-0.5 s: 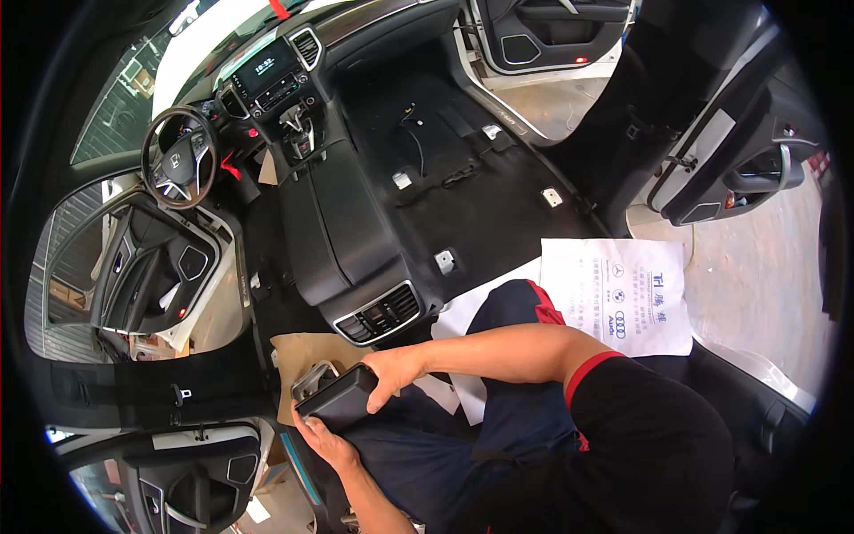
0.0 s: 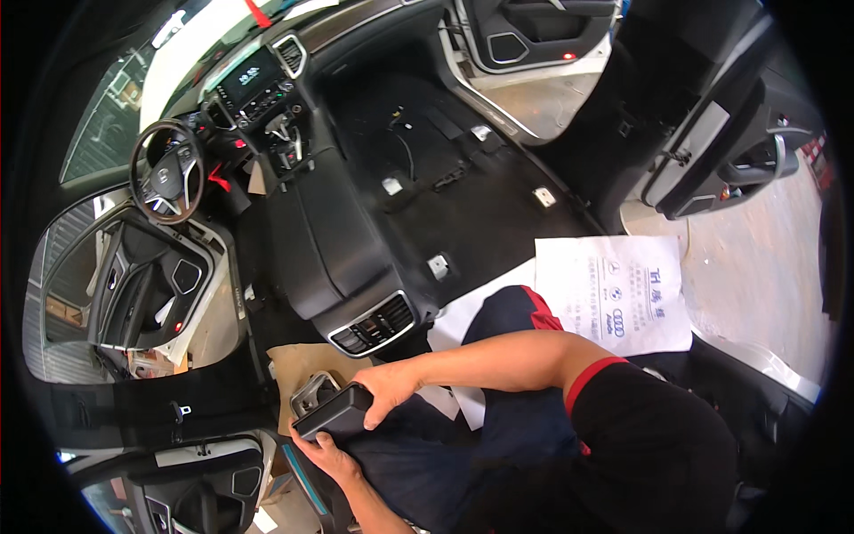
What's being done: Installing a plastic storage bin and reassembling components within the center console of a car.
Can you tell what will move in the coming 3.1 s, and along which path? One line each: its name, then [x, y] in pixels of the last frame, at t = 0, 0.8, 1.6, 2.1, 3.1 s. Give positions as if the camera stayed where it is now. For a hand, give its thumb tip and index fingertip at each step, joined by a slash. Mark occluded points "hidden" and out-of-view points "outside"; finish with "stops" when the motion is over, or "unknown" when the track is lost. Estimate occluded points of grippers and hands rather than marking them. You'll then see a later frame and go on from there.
black plastic storage bin: [334, 414] [350, 408] [327, 240] [319, 218] [319, 218]
left hand: [319, 434]/[291, 417] [342, 419]/[304, 415] [329, 416]/[322, 403] [327, 412]/[330, 406] [400, 501]/[385, 514]
right hand: [373, 426]/[361, 411] [387, 419]/[366, 402] [340, 264]/[326, 250] [339, 314]/[313, 307] [452, 365]/[443, 359]

